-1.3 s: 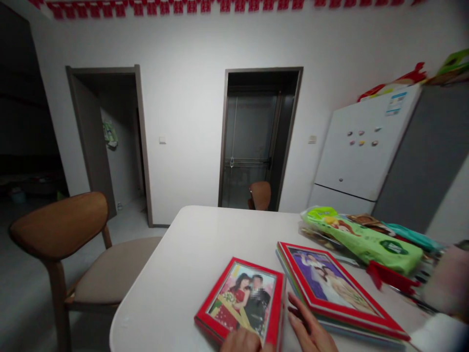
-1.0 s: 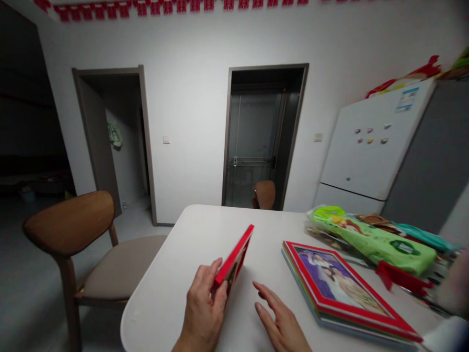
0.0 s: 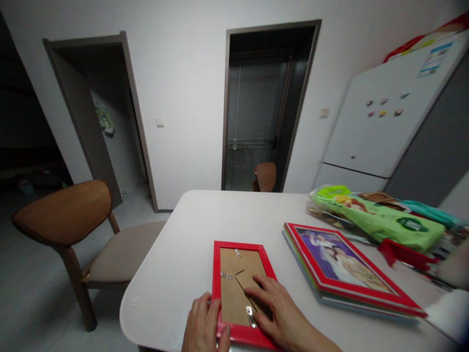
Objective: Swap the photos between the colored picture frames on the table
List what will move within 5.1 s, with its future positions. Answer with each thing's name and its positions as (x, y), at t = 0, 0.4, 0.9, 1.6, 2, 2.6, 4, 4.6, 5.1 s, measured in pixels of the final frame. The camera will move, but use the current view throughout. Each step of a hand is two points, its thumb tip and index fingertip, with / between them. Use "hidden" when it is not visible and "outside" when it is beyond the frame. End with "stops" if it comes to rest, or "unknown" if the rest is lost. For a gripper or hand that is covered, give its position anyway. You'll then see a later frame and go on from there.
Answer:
red picture frame: (245, 290) (249, 292) (247, 292) (242, 290) (244, 291) (254, 285) (248, 284) stops
brown frame backing board: (245, 290) (248, 292) (246, 292) (241, 291) (242, 291) (230, 280) (170, 289) stops
photo of couple in red dress and dark suit: hidden hidden hidden hidden hidden hidden (211, 283) (209, 280) (243, 278)
left hand: (225, 325)/(222, 301) (245, 342)/(236, 316) (238, 350)/(234, 324) outside/(235, 325) (243, 348)/(235, 321) (218, 289)/(215, 270) (186, 297)/(183, 276) (205, 322)/(215, 282) (223, 287)/(216, 266)
right hand: (257, 314)/(245, 291) (262, 293)/(252, 279) (263, 275)/(255, 270) (238, 260)/(234, 255) (246, 275)/(243, 265) (245, 287)/(238, 269) (278, 278)/(276, 266) (218, 267)/(217, 256) (260, 275)/(251, 257)

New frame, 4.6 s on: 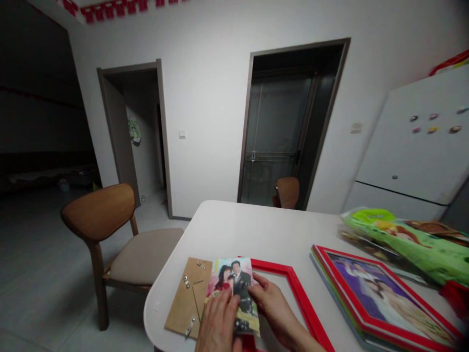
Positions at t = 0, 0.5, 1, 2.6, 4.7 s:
brown frame backing board: (192, 296) (192, 296) (192, 296) (278, 305) (270, 297)
photo of couple in red dress and dark suit: (233, 293) (270, 297) (276, 305) hidden hidden
left hand: (228, 338)/(238, 296) (250, 303)/(239, 280) outside/(263, 316) (270, 351)/(273, 328) outside/(264, 342)
right hand: (243, 281)/(239, 269) (288, 297)/(276, 276) (296, 293)/(280, 278) outside/(295, 322) (276, 341)/(270, 345)

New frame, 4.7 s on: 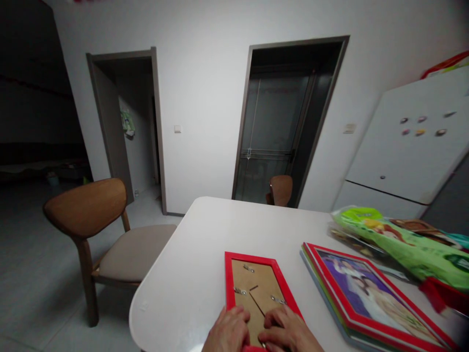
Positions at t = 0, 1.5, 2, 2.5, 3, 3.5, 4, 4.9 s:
red picture frame: (260, 297) (254, 291) (254, 294) (280, 280) (391, 289) (344, 278) (251, 234) (257, 241)
brown frame backing board: (259, 297) (250, 294) (253, 294) (259, 265) hidden hidden hidden hidden
photo of couple in red dress and dark suit: hidden hidden hidden hidden (390, 287) (344, 275) (252, 231) (259, 239)
stack of colored frames topped by a purple wedding photo: (364, 296) (364, 296) (364, 296) (364, 296) (364, 296) (340, 299) (251, 249) (255, 254)
right hand: (263, 340)/(257, 344) (245, 267)/(243, 273) (264, 258)/(262, 261) (284, 286)/(269, 283) (414, 287)/(398, 273) (381, 294)/(360, 286) (272, 239)/(268, 233) (289, 232)/(275, 241)

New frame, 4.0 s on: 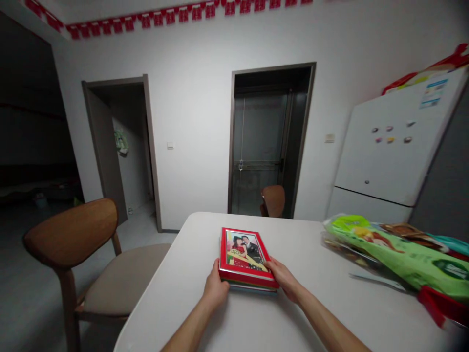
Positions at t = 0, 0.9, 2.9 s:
red picture frame: (245, 254) (242, 269) outside
photo of couple in red dress and dark suit: (245, 251) (243, 267) hidden
stack of colored frames topped by a purple wedding photo: (245, 271) (238, 286) (238, 286)
left hand: (226, 286)/(220, 258) (233, 253)/(242, 255) unknown
right hand: (265, 259)/(261, 252) (273, 257)/(261, 267) outside/(280, 341)

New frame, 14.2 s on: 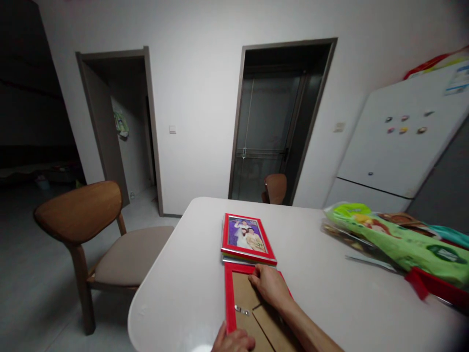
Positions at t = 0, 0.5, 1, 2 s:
red picture frame: (259, 312) (289, 313) (341, 315) (366, 309)
photo of couple in red dress and dark suit: hidden hidden (346, 319) (366, 309)
right hand: (251, 271)/(252, 275) (452, 155)/(441, 140) unknown

